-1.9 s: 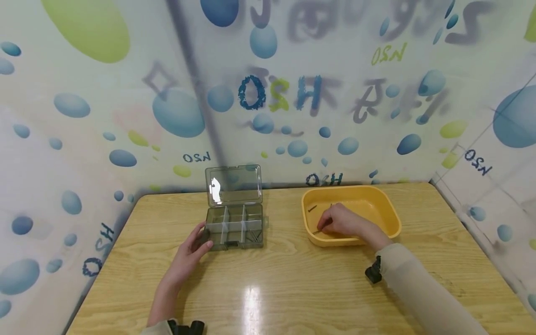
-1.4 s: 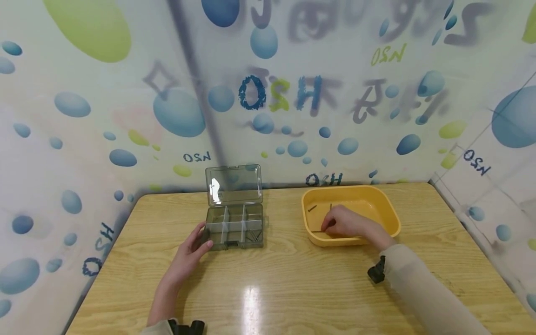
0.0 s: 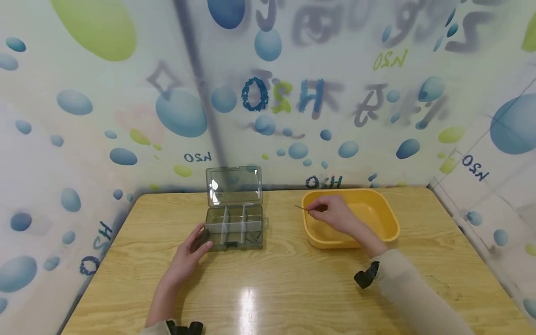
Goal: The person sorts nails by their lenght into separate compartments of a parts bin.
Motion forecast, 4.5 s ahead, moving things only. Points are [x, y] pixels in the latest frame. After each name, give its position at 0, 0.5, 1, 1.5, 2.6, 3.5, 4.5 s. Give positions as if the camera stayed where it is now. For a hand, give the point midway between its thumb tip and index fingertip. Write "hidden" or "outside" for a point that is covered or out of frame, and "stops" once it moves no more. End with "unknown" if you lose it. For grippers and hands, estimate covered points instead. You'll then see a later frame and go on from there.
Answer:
long thin metal nail: [301, 207] [280, 215] [257, 222] [250, 230] hidden hidden hidden
right hand: [304, 212] [283, 218] [260, 226] [252, 230] [273, 226] [336, 212] [334, 217]

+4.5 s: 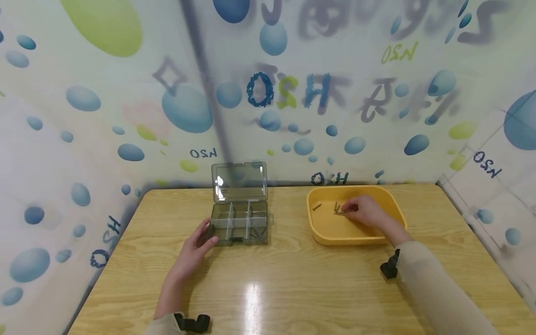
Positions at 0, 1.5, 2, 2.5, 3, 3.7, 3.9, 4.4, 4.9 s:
short dark nail: [341, 213] [317, 206] [288, 204] [253, 217] [236, 226] hidden hidden hidden hidden
right hand: [339, 214] [317, 207] [285, 207] [251, 221] [234, 229] [249, 223] [263, 215] [311, 203] [330, 203]

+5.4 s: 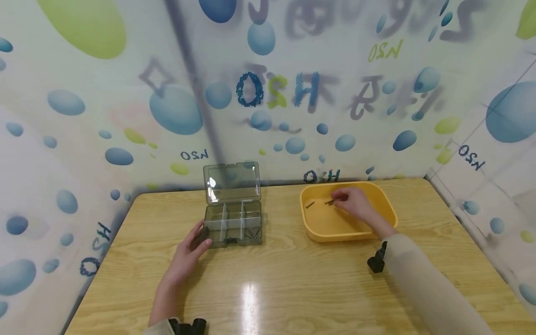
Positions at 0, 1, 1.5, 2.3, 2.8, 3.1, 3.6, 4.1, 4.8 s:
short dark nail: hidden [333, 206] [333, 205] [327, 202] [314, 197] [304, 198] [284, 201] [264, 207] [236, 219]
right hand: [329, 200] [330, 204] [330, 207] [327, 203] [311, 198] [301, 200] [281, 203] [262, 209] [234, 223]

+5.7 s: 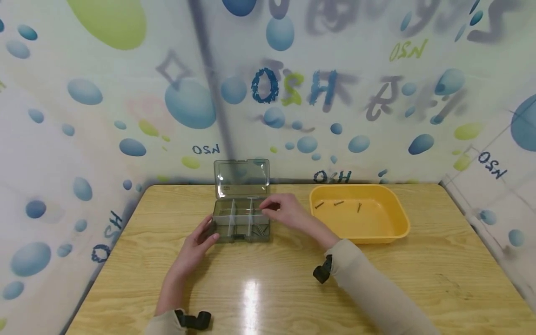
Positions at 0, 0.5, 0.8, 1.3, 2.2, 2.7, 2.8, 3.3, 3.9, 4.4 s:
short dark nail: [338, 203] [338, 203] [338, 203] [338, 203] [339, 204] [339, 205] [338, 206] [323, 203] [304, 205] [284, 215]
right hand: [256, 212] [296, 199] [319, 200] [333, 203] [334, 209] [333, 207] [332, 206] [322, 204] [301, 206] [281, 214]

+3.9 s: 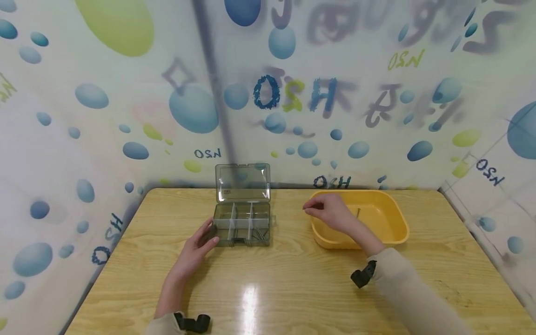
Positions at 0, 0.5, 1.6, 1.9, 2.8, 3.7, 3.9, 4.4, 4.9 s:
short dark nail: [304, 208] [284, 218] [236, 222] hidden hidden hidden hidden hidden hidden
right hand: [301, 210] [281, 218] [233, 224] [239, 225] [294, 213] [355, 209] [355, 211] [352, 217] [348, 219]

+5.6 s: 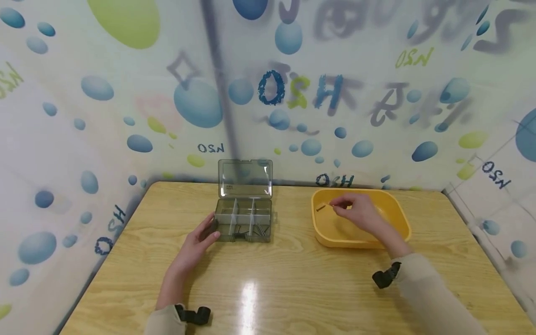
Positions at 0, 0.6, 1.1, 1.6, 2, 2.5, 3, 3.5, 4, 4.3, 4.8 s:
short dark nail: [331, 205] [303, 207] [285, 209] [265, 215] [254, 218] hidden hidden hidden hidden hidden hidden
right hand: [329, 208] [301, 210] [284, 211] [264, 217] [252, 221] [243, 215] [257, 210] [286, 204] [318, 201] [321, 208] [319, 209]

